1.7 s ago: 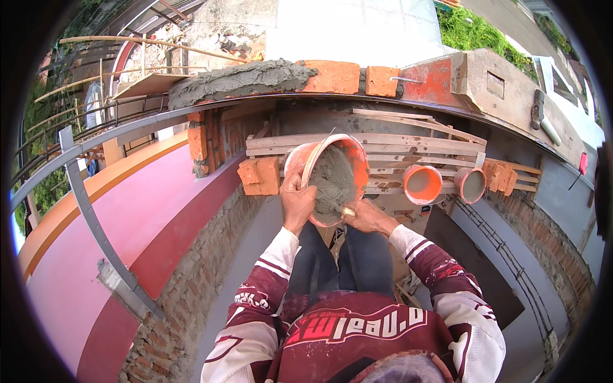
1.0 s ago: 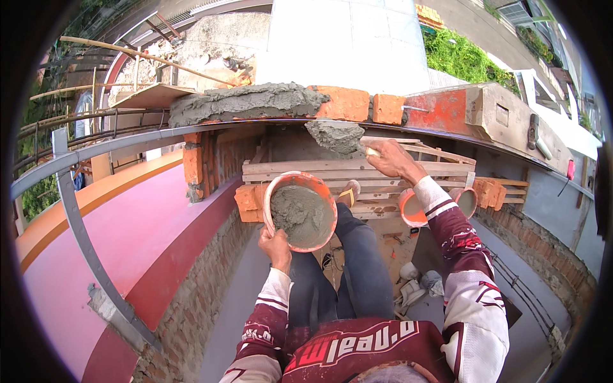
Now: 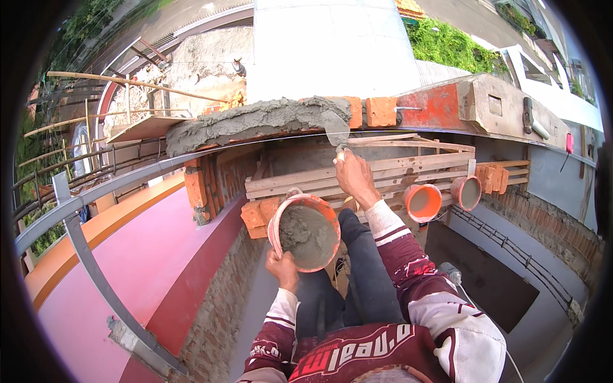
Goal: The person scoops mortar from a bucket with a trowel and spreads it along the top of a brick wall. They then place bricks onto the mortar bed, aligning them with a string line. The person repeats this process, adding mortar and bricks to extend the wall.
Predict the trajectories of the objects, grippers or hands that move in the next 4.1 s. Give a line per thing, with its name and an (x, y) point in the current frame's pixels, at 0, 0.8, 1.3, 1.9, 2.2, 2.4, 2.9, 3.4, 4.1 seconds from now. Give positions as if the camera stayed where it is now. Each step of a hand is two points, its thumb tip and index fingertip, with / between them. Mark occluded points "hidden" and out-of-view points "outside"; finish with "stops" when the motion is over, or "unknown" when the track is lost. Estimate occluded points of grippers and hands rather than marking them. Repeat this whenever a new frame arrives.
orange mortar bucket with handle: (305, 233) (291, 237) (284, 240) (280, 232) (288, 222) (303, 209) (330, 191) (341, 202) (349, 200)
trowel with wooden handle: (339, 142) (346, 140) (340, 111) (320, 153) (360, 151) (372, 158) (338, 199) (336, 230) (341, 225)
left hand: (287, 254)/(283, 250) (276, 259)/(271, 253) (268, 262)/(263, 252) (263, 255)/(258, 245) (270, 245)/(265, 240) (283, 230)/(278, 221) (308, 207)/(305, 202) (317, 213)/(318, 201) (328, 212)/(322, 216)
right hand: (336, 161)/(345, 156) (343, 161)/(353, 153) (353, 135)/(353, 117) (330, 177)/(335, 163) (362, 163)/(367, 152) (372, 179)/(376, 166) (353, 214)/(352, 203) (344, 242)/(344, 234) (352, 237)/(351, 228)

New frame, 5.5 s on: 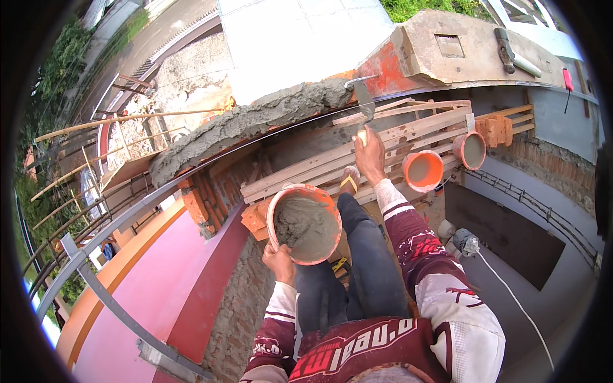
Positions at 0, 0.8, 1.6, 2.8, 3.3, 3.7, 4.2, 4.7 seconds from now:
orange mortar bucket with handle: (304, 224) (296, 226) (295, 229) (303, 200) (311, 183) (318, 183) (321, 182) (323, 193)
trowel with wooden handle: (367, 111) (302, 135) (317, 102) (340, 183) (332, 168) (339, 184) (354, 176) (335, 202)
left hand: (285, 247)/(281, 244) (279, 247)/(276, 242) (280, 251)/(275, 247) (287, 221)/(285, 214) (289, 201)/(289, 195) (298, 204)/(296, 206) (303, 203)/(298, 208) (295, 213)/(290, 215)
right hand: (354, 138)/(365, 125) (303, 162)/(310, 148) (333, 128)/(332, 111) (353, 195)/(355, 187) (340, 193)/(340, 186) (346, 202)/(347, 196) (367, 205)/(365, 189) (353, 218)/(349, 203)

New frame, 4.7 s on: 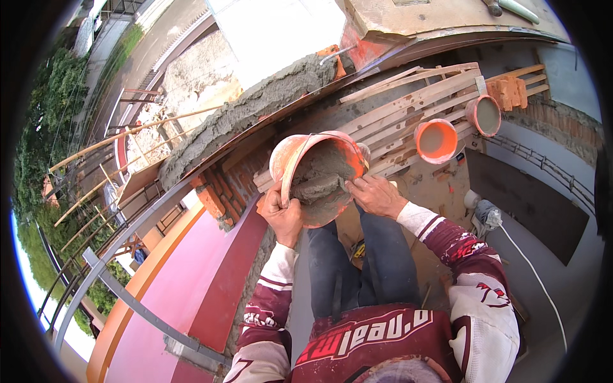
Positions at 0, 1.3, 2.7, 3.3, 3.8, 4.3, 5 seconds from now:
orange mortar bucket with handle: (317, 177) (302, 198) (301, 179) (304, 180) (304, 201) (305, 202) (294, 210)
trowel with wooden handle: (334, 184) (346, 95) (321, 193) (342, 158) (354, 106) (313, 114) (289, 119)
left hand: (291, 200)/(286, 203) (284, 221)/(279, 224) (289, 202)/(285, 210) (284, 203)/(278, 204) (285, 223)/(278, 226) (285, 224)/(279, 227) (278, 233)/(271, 233)
right hand: (355, 199)/(349, 184) (358, 96)/(348, 102) (331, 207)/(333, 200) (360, 172)/(361, 172) (370, 117)/(361, 122) (321, 124)/(318, 132) (299, 116)/(285, 122)

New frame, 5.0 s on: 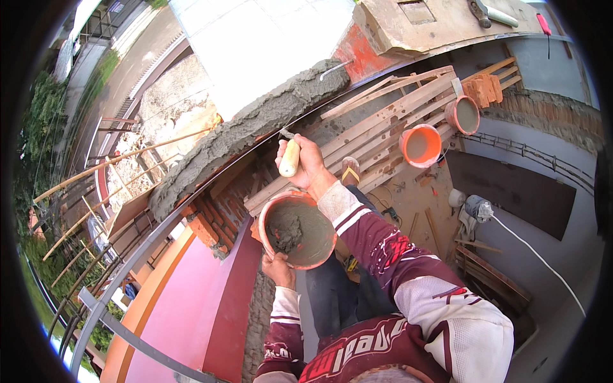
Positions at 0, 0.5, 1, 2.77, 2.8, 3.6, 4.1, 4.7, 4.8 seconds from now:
orange mortar bucket with handle: (298, 230) (296, 227) (302, 218) (377, 162) (374, 161) (368, 163) stops
trowel with wooden handle: (286, 137) (295, 132) (322, 122) (375, 175) (375, 175) hidden hidden hidden hidden
orange clay brick: hidden hidden hidden (266, 234) (266, 233) (252, 231) (159, 192) stops
left hand: (282, 255)/(276, 256) (281, 251)/(274, 253) (287, 242)/(282, 244) (281, 222)/(262, 237) (281, 222)/(262, 237) (252, 237)/(247, 220) (230, 245)/(226, 234) (386, 284)/(386, 285) (384, 279)/(385, 278)
right hand: (297, 134)/(283, 141) (310, 132)/(296, 140) (334, 124)/(320, 130) (384, 173)/(383, 163) (380, 173)/(379, 163) (259, 239)/(249, 212) (167, 205)/(145, 179) (175, 203)/(155, 187) (176, 204)/(158, 191)

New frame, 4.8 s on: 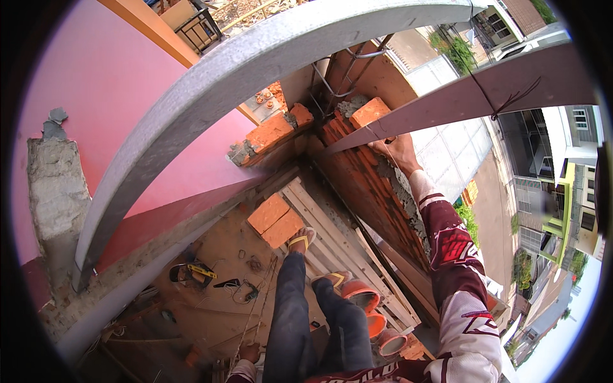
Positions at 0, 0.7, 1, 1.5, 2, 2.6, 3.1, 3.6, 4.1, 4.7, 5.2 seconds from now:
orange clay brick: (283, 229) (283, 229) (283, 229) (283, 229) (283, 229) (283, 229) (284, 228) (343, 270) (448, 241) (404, 170) (394, 160)
left hand: (258, 344)/(253, 341) (264, 337)/(260, 336) (265, 331)/(262, 328) (265, 329)/(263, 327) (268, 309)/(264, 306) (292, 242)/(278, 222) (293, 237)/(278, 216) (339, 277)/(328, 245) (381, 280)/(363, 235) (247, 343)/(244, 343) (260, 343)/(256, 341)
right hand: (371, 147)/(381, 120) (370, 147)/(385, 110) (370, 150)/(383, 109) (375, 144)/(384, 111) (389, 135)/(394, 118) (348, 291)/(350, 282) (348, 292)/(350, 285) (352, 292)/(359, 248) (444, 271)/(459, 220) (395, 192)/(406, 162) (384, 183)/(393, 153)

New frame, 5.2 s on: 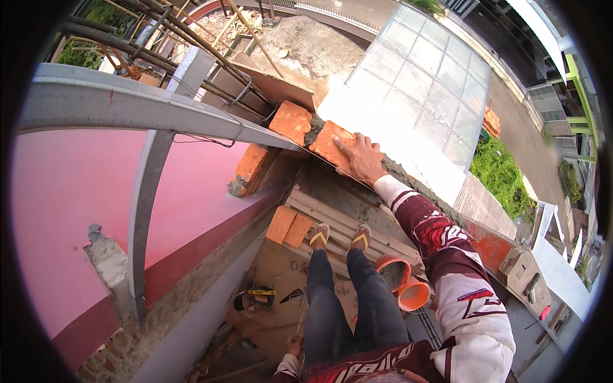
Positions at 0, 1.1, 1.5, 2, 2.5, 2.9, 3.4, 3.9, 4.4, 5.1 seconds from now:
orange clay brick: (337, 146) (342, 144) (343, 147) (348, 154) stops
orange clay brick: (281, 224) (281, 224) (281, 224) (281, 224) (282, 222) (274, 254) (295, 311) (288, 323) (278, 318) (279, 322)
orange clay brick: (298, 231) (298, 231) (298, 231) (298, 231) (298, 231) (297, 233) (303, 234) (351, 260) (426, 191) (402, 183)
left hand: (302, 336)/(300, 335) (311, 310)/(307, 307) (321, 285)/(317, 282) (306, 251)/(291, 243) (291, 230)/(272, 213) (289, 261)/(263, 257) (307, 315)/(282, 311) (300, 328)/(273, 320) (291, 325)/(260, 314) (291, 328)/(261, 314)
right hand: (340, 169)/(336, 139) (356, 170)/(344, 136) (355, 169)/(346, 134) (355, 247)/(356, 230) (317, 237)/(307, 222) (309, 238)/(298, 224) (305, 236)/(292, 233) (367, 281)/(354, 250) (425, 216)/(426, 186) (403, 207)/(399, 181)

